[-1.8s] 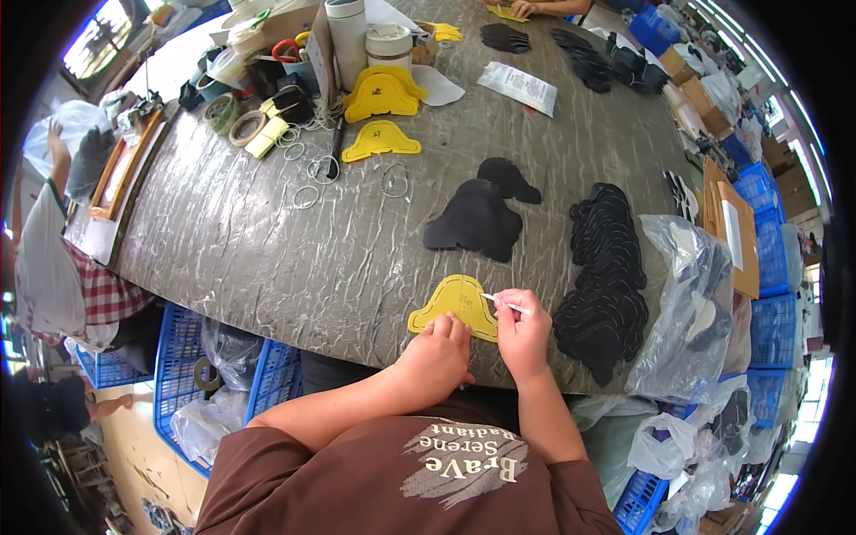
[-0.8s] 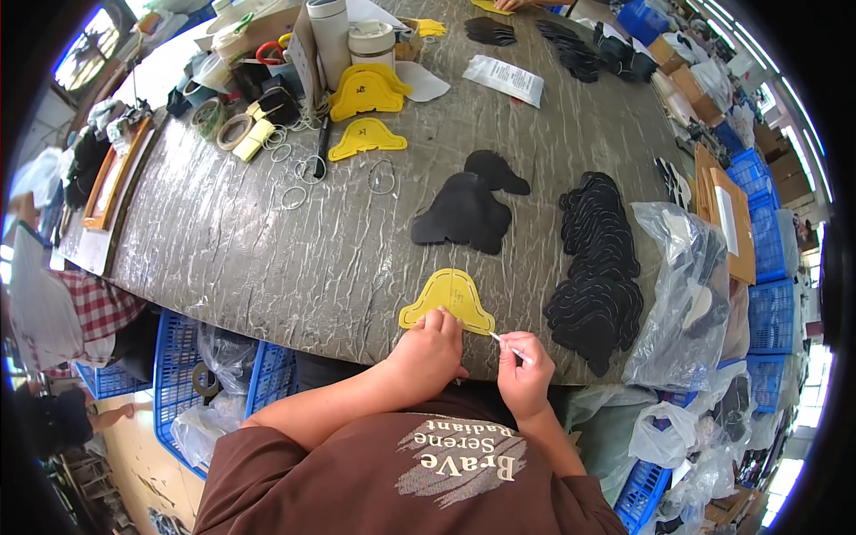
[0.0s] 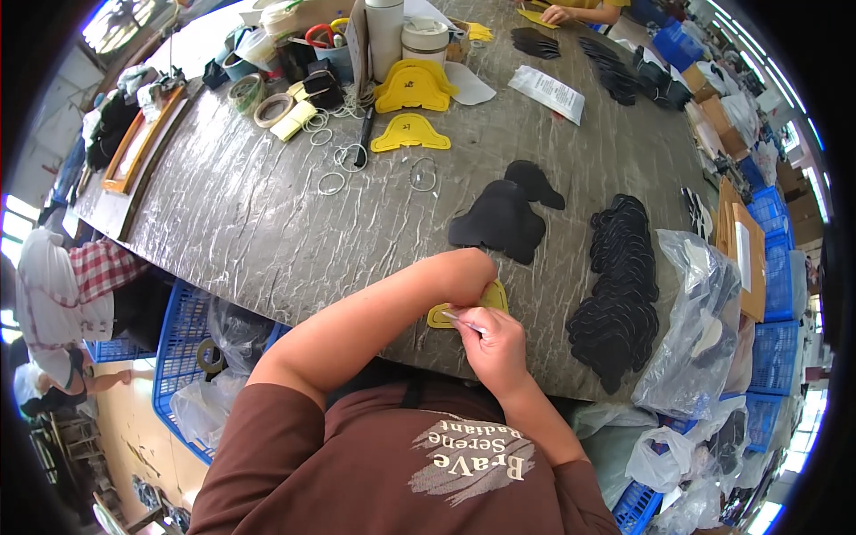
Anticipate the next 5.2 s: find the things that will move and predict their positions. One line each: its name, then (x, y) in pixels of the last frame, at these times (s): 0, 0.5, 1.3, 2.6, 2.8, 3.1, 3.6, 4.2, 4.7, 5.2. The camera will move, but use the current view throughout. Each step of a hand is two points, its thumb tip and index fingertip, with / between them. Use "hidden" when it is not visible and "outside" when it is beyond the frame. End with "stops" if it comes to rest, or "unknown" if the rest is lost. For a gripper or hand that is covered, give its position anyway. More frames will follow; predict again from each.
yellow plastic tracing template: (487, 300) (487, 300) (487, 300) (487, 300) (485, 312) (479, 274) (441, 251) (456, 268) (487, 297) (486, 298)
white marking pen: (465, 322) (458, 329) (497, 320) (545, 330) (546, 301) (534, 301) (514, 302) (490, 302) (500, 319) (500, 318)
black bell-shaped leather piece: hidden hidden hidden hidden hidden (458, 305) (600, 327) (602, 337) stops
black bell-shaped leather piece: (500, 221) (500, 221) (500, 221) (500, 221) (500, 221) (500, 221) (500, 221) (462, 305) hidden hidden
left hand: (465, 309)/(469, 296) (463, 311)/(468, 298) (464, 312)/(467, 299) (462, 307)/(466, 285) (461, 298)/(465, 275) (427, 240)/(425, 231) (410, 219)/(414, 210) (431, 234)/(429, 229) (437, 319)/(439, 291) (434, 325)/(438, 309)
right hand: (455, 324)/(462, 322) (447, 329)/(457, 328) (489, 319)/(497, 321) (541, 325)/(544, 324) (542, 308)/(539, 296) (482, 306)/(491, 285) (596, 321)/(617, 305) (477, 333)/(496, 308) (485, 337)/(500, 317) (488, 336)/(501, 319)

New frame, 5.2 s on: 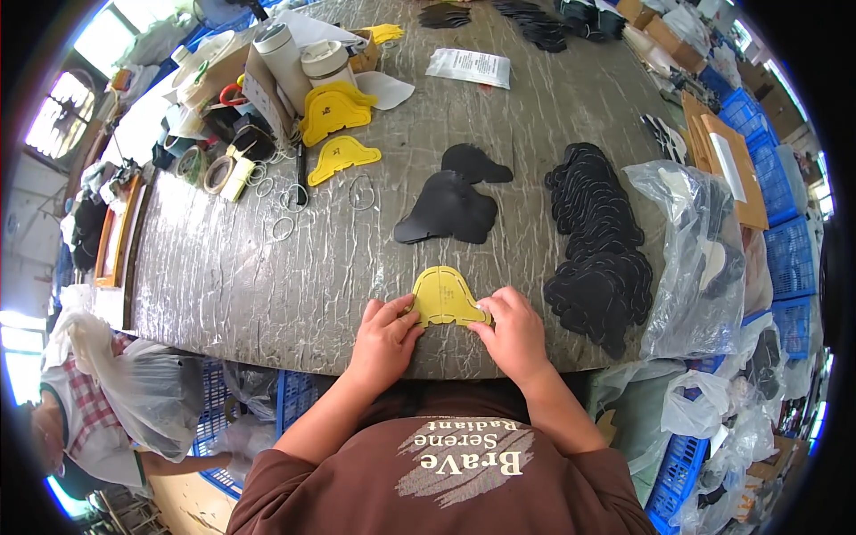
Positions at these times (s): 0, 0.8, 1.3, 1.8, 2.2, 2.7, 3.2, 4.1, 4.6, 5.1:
yellow plastic tracing template: (444, 297) (440, 296) (376, 315) stops
white marking pen: (480, 308) (485, 305) (460, 279) (435, 294) (442, 277) (443, 271) (452, 255) (472, 254) (491, 276) (507, 308)
left hand: (417, 332)/(415, 316) (443, 353)/(446, 315) (465, 369)/(450, 321) (470, 367)/(452, 332) (468, 369)/(452, 314) stops
right hand: (473, 328)/(480, 309) (475, 326)/(483, 307) (447, 274)/(454, 279) (427, 298)/(429, 295) (435, 280)/(441, 276) (435, 274)/(442, 271) (448, 255)/(453, 257) (462, 255)/(468, 256) (482, 277)/(487, 276) (496, 308)/(503, 306)

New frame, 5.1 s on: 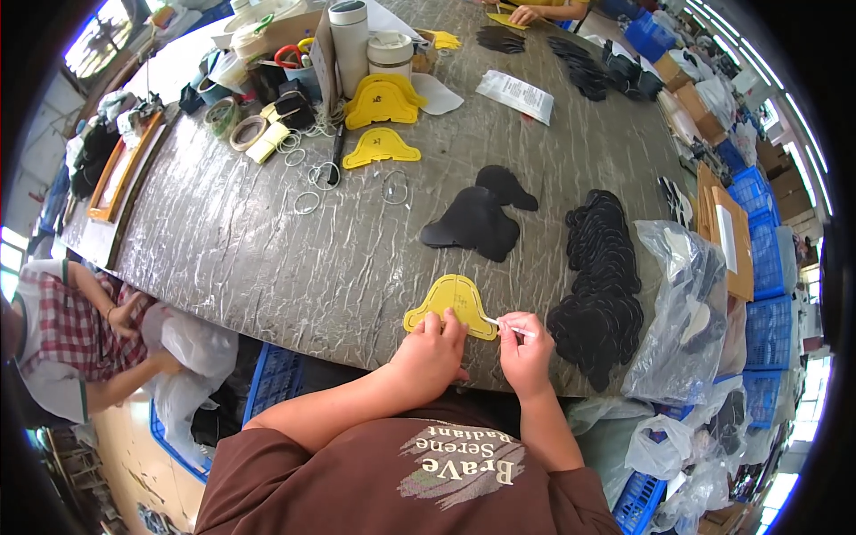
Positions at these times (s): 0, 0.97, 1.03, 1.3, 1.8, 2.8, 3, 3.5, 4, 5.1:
yellow plastic tracing template: (453, 302) (453, 302) (453, 302) (453, 302) (453, 302) (453, 302) (453, 302) (453, 302) (453, 302) (427, 242)
white marking pen: (510, 328) (516, 341) (516, 340) (454, 331) (439, 331) (479, 317) (481, 319) (504, 327) (531, 323) (494, 251)
left hand: (459, 376)/(458, 325) (443, 316)/(448, 305) (444, 311)/(447, 300) (443, 312)/(445, 302) (441, 312)/(445, 301) (443, 315)/(441, 304) (444, 314)/(441, 302) (442, 315)/(437, 305) (442, 305)/(443, 287) (375, 228)/(386, 212)
right hand: (499, 325)/(507, 325) (502, 338)/(511, 339) (500, 336)/(509, 336) (442, 331)/(452, 331) (426, 328)/(433, 328) (472, 313)/(481, 321) (472, 316)/(480, 323) (493, 323)/(499, 329) (521, 316)/(527, 320) (565, 307)/(582, 293)

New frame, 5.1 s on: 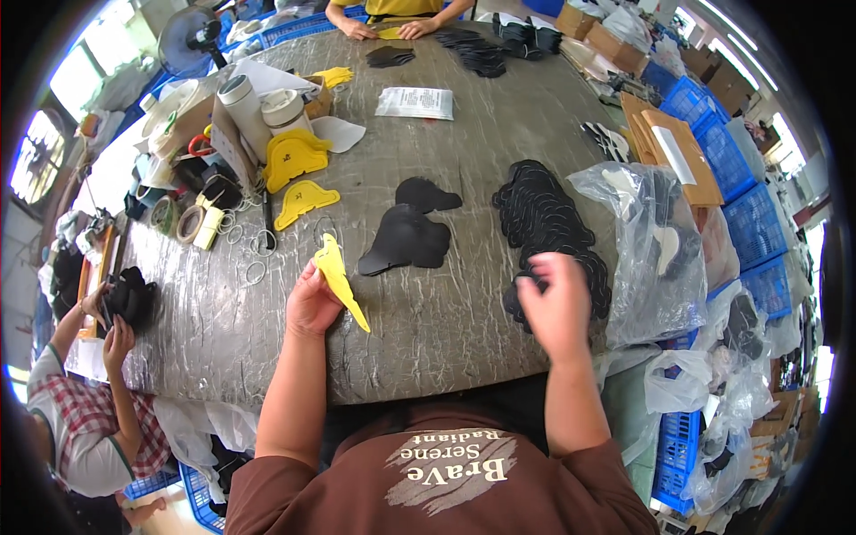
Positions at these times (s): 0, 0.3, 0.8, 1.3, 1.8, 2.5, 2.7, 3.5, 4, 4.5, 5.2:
yellow plastic tracing template: (337, 278) (332, 279) (343, 288) (408, 319) (405, 325) stops
white marking pen: (435, 258) (422, 246) (427, 281) (439, 328) (441, 338) (441, 337) (442, 337) (392, 321) (401, 311) (409, 295) (426, 284)
black bell-shaped leather piece: (407, 239) (402, 240) (394, 272) hidden hidden hidden hidden hidden hidden hidden hidden
left hand: (315, 277)/(322, 259) (311, 275)/(319, 261) (320, 275)/(322, 269) (387, 321)/(380, 307) (380, 360)/(379, 347) (381, 359)/(383, 347) (387, 365)/(392, 346) (437, 388)/(414, 352) (438, 389)/(416, 344) stops
right hand: (516, 285)/(528, 267) (422, 273)/(428, 254) (428, 309)/(438, 290) (435, 351)/(440, 328) (436, 358)/(439, 335) (438, 354)/(441, 334) (439, 354)/(442, 334) (386, 323)/(390, 320) (394, 316)/(398, 311) (400, 298)/(405, 296) (419, 286)/(424, 285)

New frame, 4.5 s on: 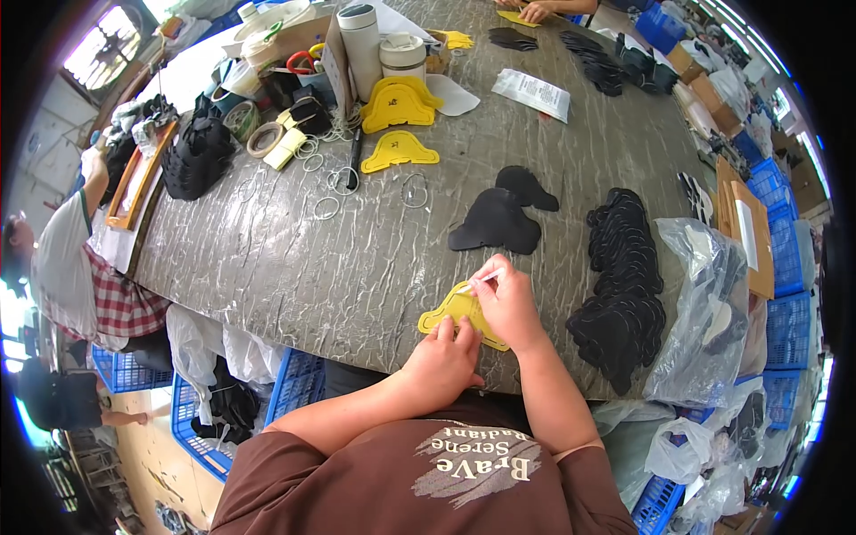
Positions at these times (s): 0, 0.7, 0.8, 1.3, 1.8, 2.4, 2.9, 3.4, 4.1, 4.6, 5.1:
white marking pen: (481, 281) (502, 277) (502, 277) (512, 290) (520, 332) (529, 361) (523, 351) (451, 325) (479, 326) (495, 328) (502, 334)
left hand: (475, 383)/(472, 333) (473, 382)/(471, 334) (473, 382)/(471, 334) (473, 382)/(471, 333) (472, 383)/(470, 334) (472, 382)/(471, 333) (465, 321)/(463, 306) stops
right hand: (472, 282)/(478, 281) (494, 275)/(500, 276) (495, 276)/(500, 278) (503, 290)/(511, 290) (511, 330)/(518, 331) (519, 359)/(527, 361) (511, 347)/(520, 349) (443, 327)/(450, 326) (468, 326)/(478, 325) (486, 326)/(492, 327) (491, 331)/(499, 333)

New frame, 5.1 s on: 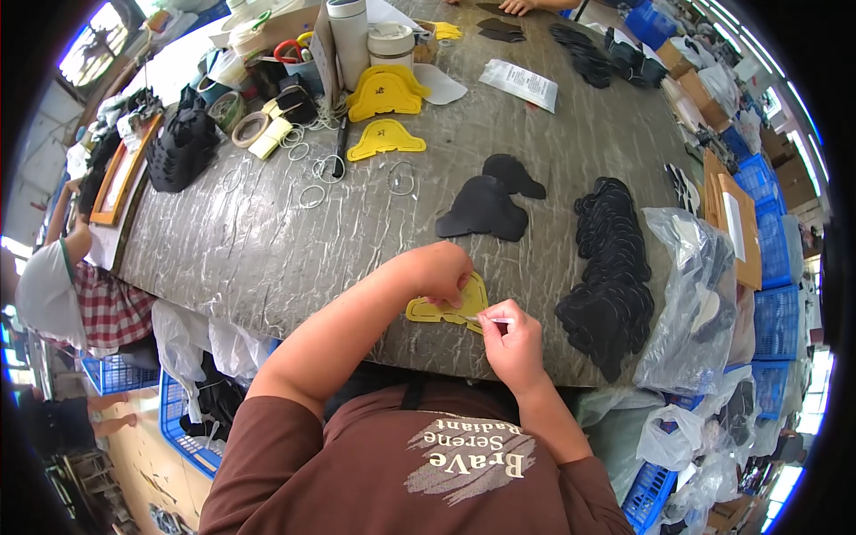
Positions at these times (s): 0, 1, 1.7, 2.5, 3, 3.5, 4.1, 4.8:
yellow plastic tracing template: (456, 302) (456, 302) (426, 249) (412, 241) (418, 243) (423, 252) (469, 304) (468, 307)
white marking pen: (491, 321) (523, 326) (510, 273) (494, 222) (494, 274) (499, 304) (491, 325) (492, 328)
black bell-shaped leather piece: hidden hidden (439, 309) (593, 321) stops
black bell-shaped leather piece: (481, 210) (481, 210) (481, 210) (472, 211) (468, 252) (459, 295) hidden hidden
left hand: (452, 308)/(448, 293) (449, 297)/(447, 278) (388, 232)/(394, 222) (382, 224)/(391, 216) (389, 221)/(393, 212) (397, 225)/(400, 217) (428, 322)/(432, 296) (425, 332)/(429, 318)
right hand: (479, 318)/(488, 320) (512, 323)/(517, 320) (463, 301)/(471, 282) (485, 253)/(500, 235) (486, 288)/(500, 272) (483, 315)/(492, 305) (478, 345)/(494, 324) (479, 343)/(493, 325)

